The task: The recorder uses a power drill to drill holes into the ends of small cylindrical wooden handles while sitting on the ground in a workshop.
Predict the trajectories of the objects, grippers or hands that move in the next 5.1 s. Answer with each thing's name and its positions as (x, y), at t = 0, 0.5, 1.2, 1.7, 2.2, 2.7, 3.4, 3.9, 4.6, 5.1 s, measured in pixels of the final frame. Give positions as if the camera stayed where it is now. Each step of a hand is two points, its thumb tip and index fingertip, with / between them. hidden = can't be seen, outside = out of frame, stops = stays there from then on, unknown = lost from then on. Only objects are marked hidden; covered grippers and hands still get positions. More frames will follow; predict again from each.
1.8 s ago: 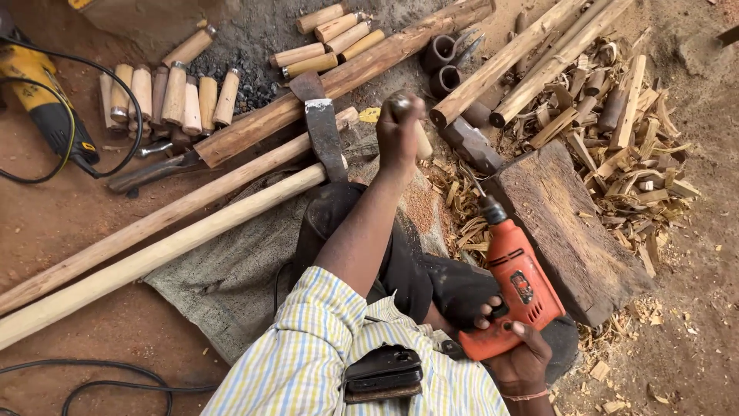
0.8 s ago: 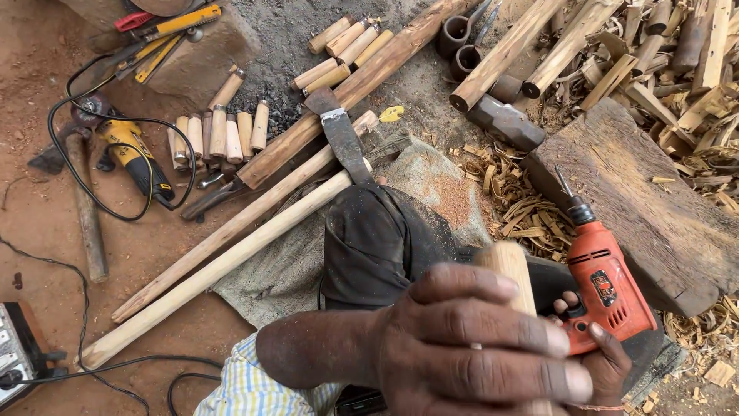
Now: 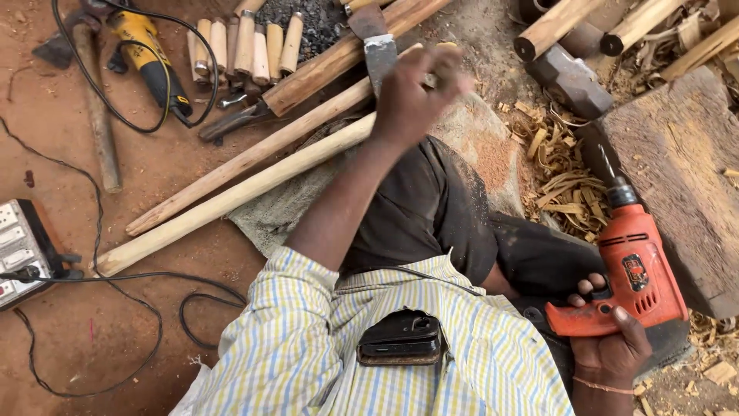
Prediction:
orange power drill: (635, 268) (640, 274) (638, 273) (616, 275) (627, 289) (570, 283) (569, 280) (571, 281) (560, 282) (558, 301)
short wooden handle with metal collar: (436, 72) outside (364, 2) stops
short wooden handle with metal collar: (292, 43) (292, 43) (277, 38) (271, 38) (446, 56) (487, 102) (490, 99) stops
left hand: (459, 69)/(456, 54) outside (321, 50)/(307, 36) (292, 51)/(271, 34) (435, 3)/(455, 4) (469, 61)/(488, 69) (472, 62)/(494, 64) (473, 62)/(495, 64) (477, 62)/(498, 68) (487, 61)/(504, 67)
right hand: (616, 313)/(616, 274) (621, 311)/(626, 279) (619, 306)/(624, 277) (598, 308)/(610, 280) (594, 332)/(620, 291) (543, 341)/(567, 299) (545, 340)/(570, 299) (543, 340)/(570, 297) (532, 338)/(556, 299) (528, 353)/(571, 316)

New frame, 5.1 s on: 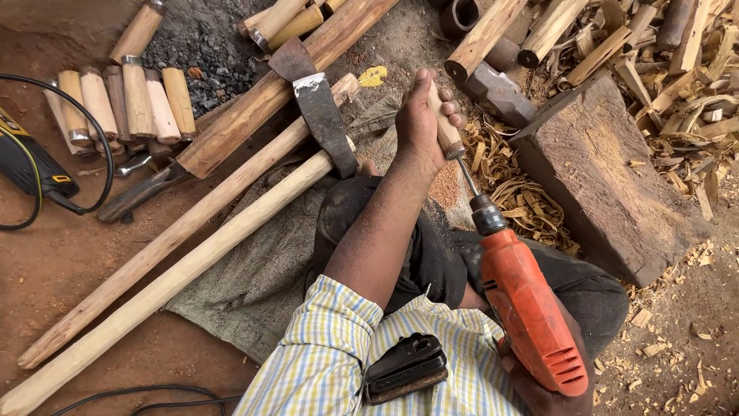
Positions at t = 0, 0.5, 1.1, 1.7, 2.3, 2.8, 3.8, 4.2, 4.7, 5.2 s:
orange power drill: (525, 303) (521, 310) (516, 307) (519, 298) (523, 281) (509, 292) (507, 276) (505, 276) (526, 269) (511, 264)
short wooden handle with metal collar: (443, 121) (448, 122) (451, 122) (452, 119) (446, 109) (449, 110) (447, 104) (447, 104) (449, 101) (437, 97)
left hand: (419, 71)/(434, 75) (436, 66)/(443, 74) (438, 70)/(443, 80) (443, 74)/(447, 84) (441, 64)/(437, 72) (455, 73)/(447, 76) (461, 76)/(439, 70) (465, 81)/(438, 68) (456, 71)/(433, 59) (448, 69)/(433, 62)
right hand: (510, 363)/(540, 315) (507, 365)/(545, 308) (497, 355)/(545, 297) (501, 349)/(550, 291) (505, 329)/(530, 291) (491, 334)/(539, 288) (492, 323)/(534, 270) (489, 319)/(535, 268) (503, 322)/(510, 296) (491, 312)/(503, 283)

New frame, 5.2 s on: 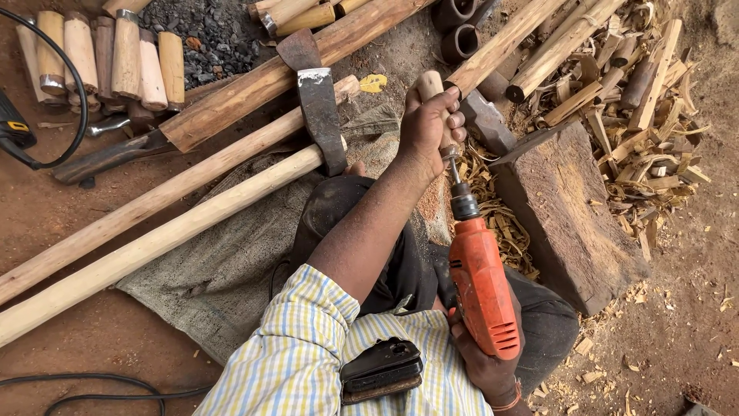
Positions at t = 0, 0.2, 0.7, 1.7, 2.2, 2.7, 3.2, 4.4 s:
orange power drill: (483, 283) (479, 282) (490, 278) (489, 268) (482, 268) (474, 267) (489, 260) (492, 253)
left hand: (456, 90)/(439, 81) (460, 92)/(440, 80) (450, 91)/(432, 83) (445, 90)/(425, 88) (449, 85)/(430, 83) (459, 97)/(434, 86) (443, 85)/(423, 80) (442, 80)/(422, 75)
right hand: (459, 328)/(473, 301) (457, 322)/(495, 280) (471, 329)/(480, 299) (471, 319)/(478, 291) (461, 317)/(483, 282) (455, 309)/(494, 262) (469, 314)/(477, 283) (472, 311)/(475, 283)

